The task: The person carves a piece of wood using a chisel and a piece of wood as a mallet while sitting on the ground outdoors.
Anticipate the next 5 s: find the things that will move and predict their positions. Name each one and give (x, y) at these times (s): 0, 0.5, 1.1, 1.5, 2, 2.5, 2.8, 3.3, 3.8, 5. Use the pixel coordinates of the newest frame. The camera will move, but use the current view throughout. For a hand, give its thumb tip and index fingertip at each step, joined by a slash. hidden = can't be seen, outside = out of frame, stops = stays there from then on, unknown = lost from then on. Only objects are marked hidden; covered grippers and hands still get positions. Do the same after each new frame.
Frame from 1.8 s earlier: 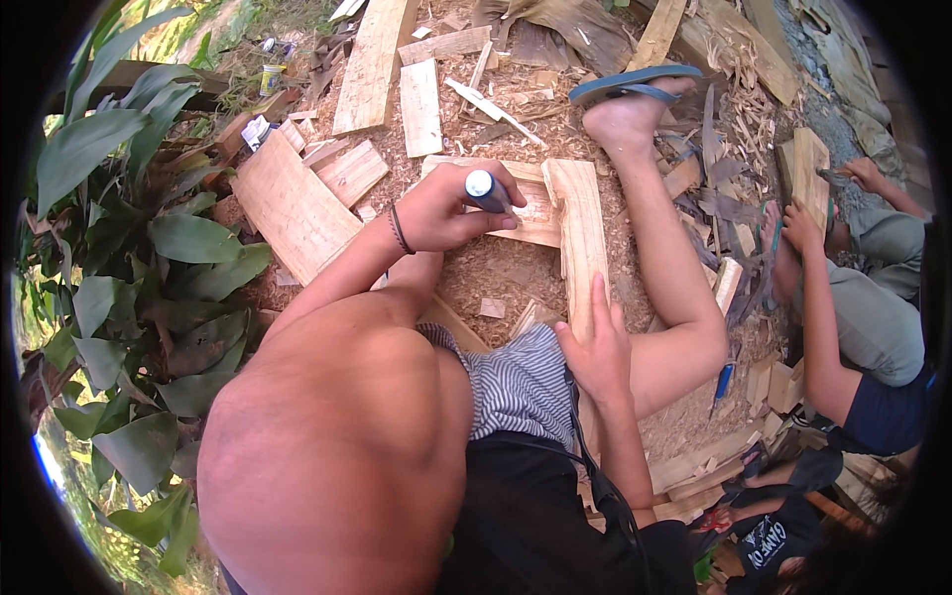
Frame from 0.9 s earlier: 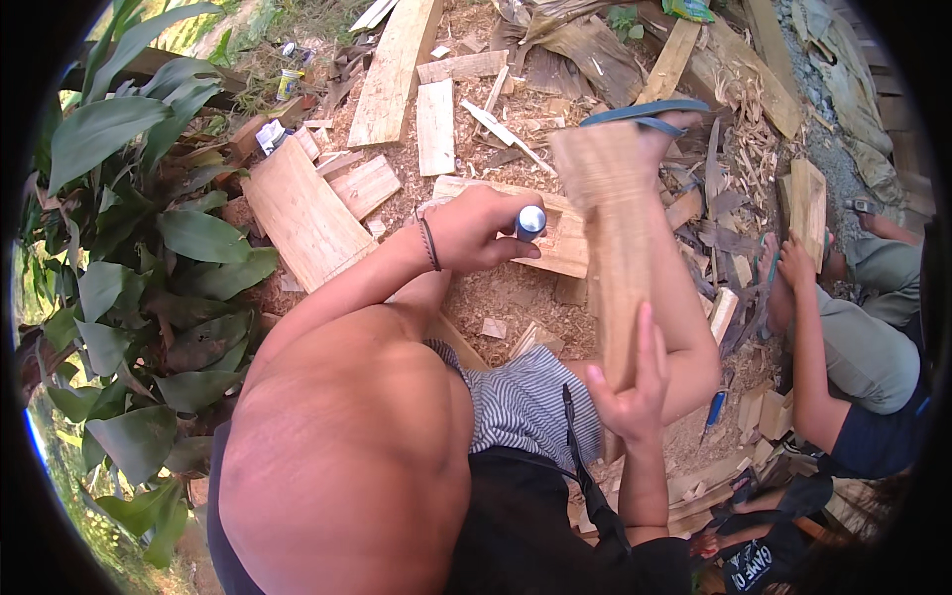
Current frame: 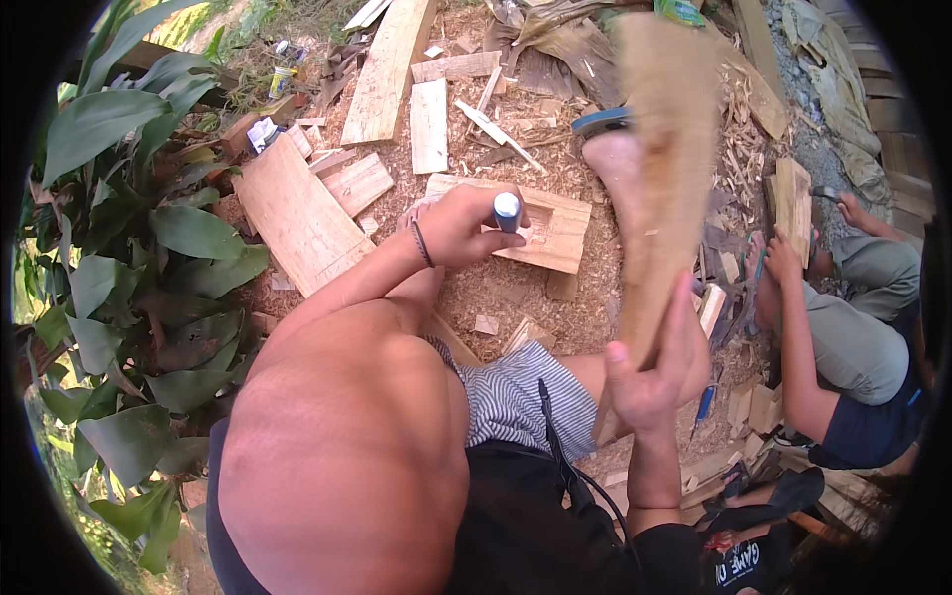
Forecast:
blue-handled chisel: (507, 216) (510, 213) (522, 226) (473, 214) (427, 235) (437, 223) (351, 179) (388, 196) (431, 210) (438, 220)
long wooden plank mallet: (665, 223) (584, 235) (658, 211) (756, 277) (612, 304) (607, 295) (607, 295) (607, 295) (607, 295) (599, 307)
left hand: (512, 249)/(515, 228) (518, 245)/(517, 217) (523, 242)/(528, 218) (492, 240)/(488, 221) (433, 240)/(421, 219) (450, 236)/(436, 214) (359, 176)/(343, 161) (403, 198)/(387, 183) (452, 227)/(438, 206) (465, 236)/(452, 217)
right hand: (603, 352)/(678, 282) (586, 355)/(636, 269) (580, 347)/(627, 253) (705, 322)/(763, 272) (582, 341)/(617, 305) (530, 247)/(529, 235) (523, 254)/(528, 247) (529, 242)/(525, 238) (556, 235)/(551, 208) (586, 265)/(617, 233)

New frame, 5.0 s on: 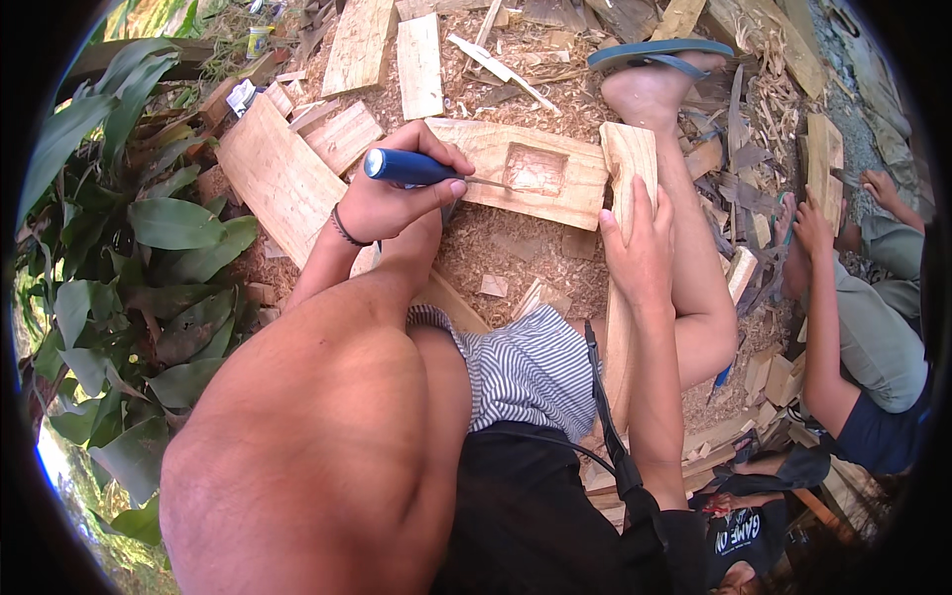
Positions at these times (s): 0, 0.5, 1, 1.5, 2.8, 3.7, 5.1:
blue-handled chisel: (427, 171) (425, 172) (425, 174) (465, 172) (515, 144) (339, 159) (372, 171)
long wooden plank mallet: (622, 268) (624, 266) (626, 265) (628, 263) (782, 184) (621, 255) (621, 255)
left hand: (461, 188)/(443, 166) (459, 189)/(440, 167) (458, 188)/(441, 169) (496, 201)/(487, 173) (528, 186)/(519, 153) (333, 149)/(324, 144) (374, 160)/(364, 154)

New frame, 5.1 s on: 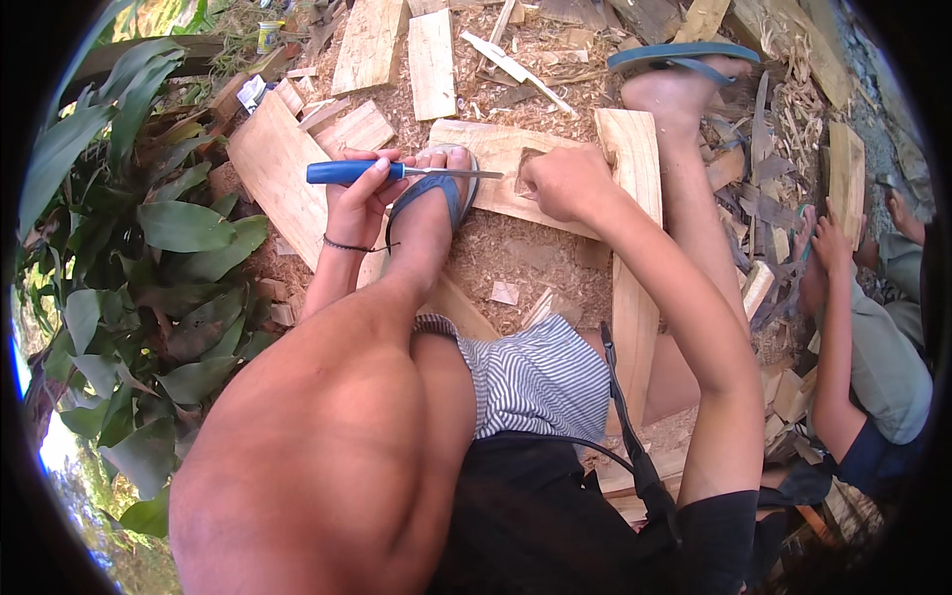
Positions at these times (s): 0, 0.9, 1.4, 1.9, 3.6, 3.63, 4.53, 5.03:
blue-handled chisel: (384, 173) (394, 168) (429, 163) (434, 169) (539, 165) (540, 159) (424, 174) (424, 172)
long wooden plank mallet: (637, 260) (637, 260) (637, 260) (637, 260) (726, 187) (828, 231) (609, 268) (599, 273)
left hand: (385, 162)/(376, 155) (404, 159)/(390, 149) (452, 177)/(441, 150) (466, 185)/(456, 159) (537, 190)/(530, 152) (538, 193)/(533, 155) (448, 186)/(428, 161) (458, 176)/(423, 162)
right hand: (552, 190)/(544, 190) (556, 181)/(556, 180) (578, 173)/(579, 156) (575, 172)/(580, 159) (637, 371)/(724, 243) (632, 375)/(725, 252) (585, 304)/(637, 246) (573, 302)/(626, 247)

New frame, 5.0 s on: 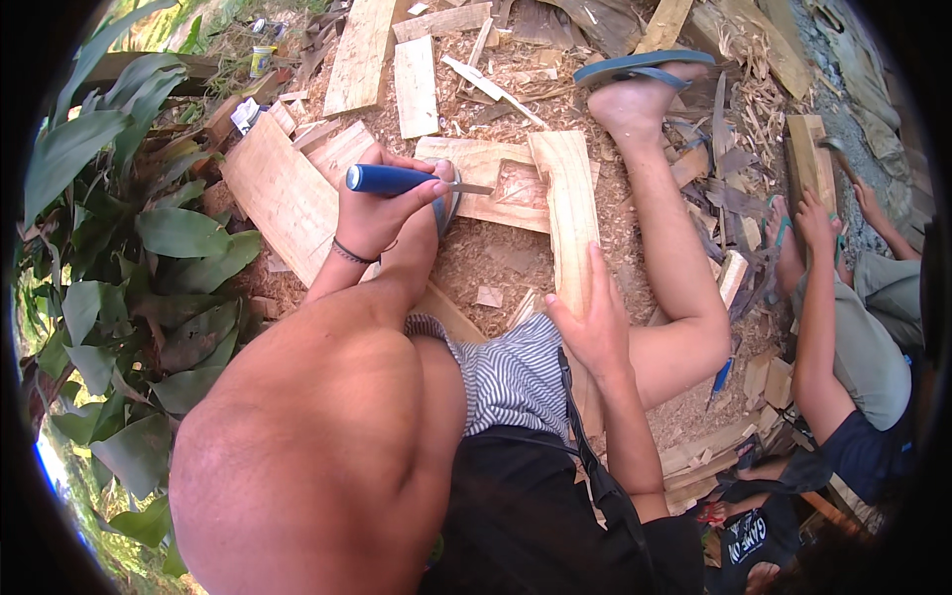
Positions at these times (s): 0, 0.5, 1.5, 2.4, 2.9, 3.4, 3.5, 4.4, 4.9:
blue-handled chisel: (409, 181) (408, 181) (403, 181) (422, 167) (423, 172) (422, 177) (422, 178) (436, 176) (496, 172)
long wooden plank mallet: (574, 265) (572, 262) (572, 264) (573, 265) (573, 266) (573, 266) (572, 266) (573, 264) (554, 202)
left hand: (440, 184)/(408, 173) (440, 178)/(406, 173) (432, 175)/(410, 171) (447, 185)/(430, 144) (446, 191)/(428, 155) (445, 195)/(428, 162) (445, 195)/(429, 162) (458, 196)/(451, 168) (510, 191)/(498, 157)
right hand: (554, 297)/(599, 242) (553, 298)/(598, 241) (552, 296)/(599, 240) (553, 297)/(599, 240) (552, 297)/(598, 240) (553, 296)/(599, 240) (553, 295)/(598, 240) (551, 301)/(599, 240) (583, 328)/(638, 193)

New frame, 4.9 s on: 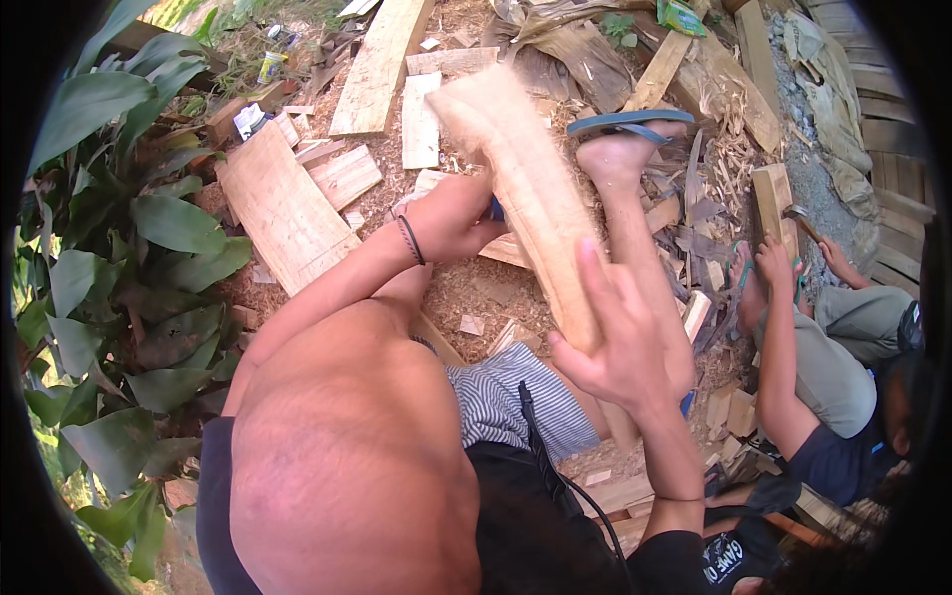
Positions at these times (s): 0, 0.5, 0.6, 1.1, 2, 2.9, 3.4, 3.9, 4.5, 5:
blue-handled chisel: (495, 208) (477, 200) (474, 198) (369, 202) (392, 190) (456, 183) (459, 180) (469, 182) (472, 182) (515, 195)
long wooden plank mallet: (553, 238) (526, 237) (529, 233) (591, 295) (593, 305) (582, 298) (582, 296) (587, 297) (636, 281) (695, 260)
left hand: (506, 226)/(499, 195) (498, 221)/(505, 191) (488, 226)/(494, 200) (368, 208)/(359, 197) (388, 193)/(372, 173) (467, 204)/(465, 169) (467, 205)/(468, 168) (476, 204)/(480, 165) (480, 206)/(487, 163) (509, 222)/(530, 187)
right hand: (570, 346)/(622, 234) (550, 344)/(586, 237) (548, 338)/(590, 232) (568, 340)/(610, 287) (599, 183)/(633, 154) (560, 289)/(594, 244) (560, 287)/(595, 243) (562, 325)/(598, 268) unknown

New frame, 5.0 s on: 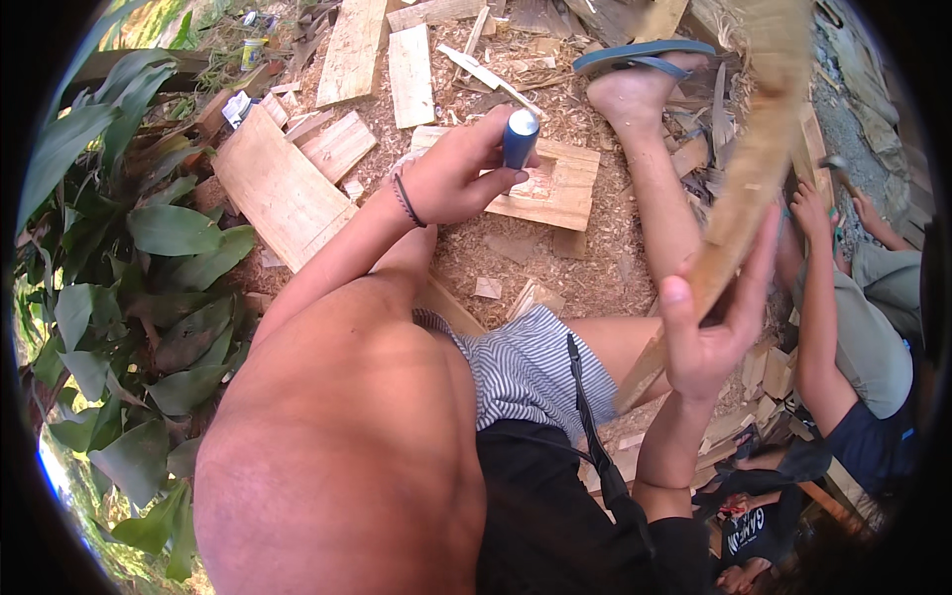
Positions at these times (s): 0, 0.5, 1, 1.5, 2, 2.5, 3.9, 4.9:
blue-handled chisel: (519, 144) (462, 167) (444, 234) (470, 174) (429, 178) (377, 138) (472, 145) (554, 146)
long wooden plank mallet: (736, 216) (767, 222) (603, 255) (603, 251) (598, 255) (613, 244) (601, 249) (708, 151)
left hand: (515, 175)/(535, 133) (484, 192)/(484, 157) (453, 254)/(455, 240) (486, 199)/(488, 172) (454, 187)/(431, 163) (398, 140)/(365, 124) (490, 169)/(483, 132) (554, 187)/(558, 149)
right hand: (647, 282)/(733, 204) (678, 251)/(792, 188) (574, 291)/(627, 234) (577, 283)/(626, 230) (577, 273)/(620, 228) (519, 175)/(518, 171) (577, 247)/(634, 204) (649, 251)/(718, 143)

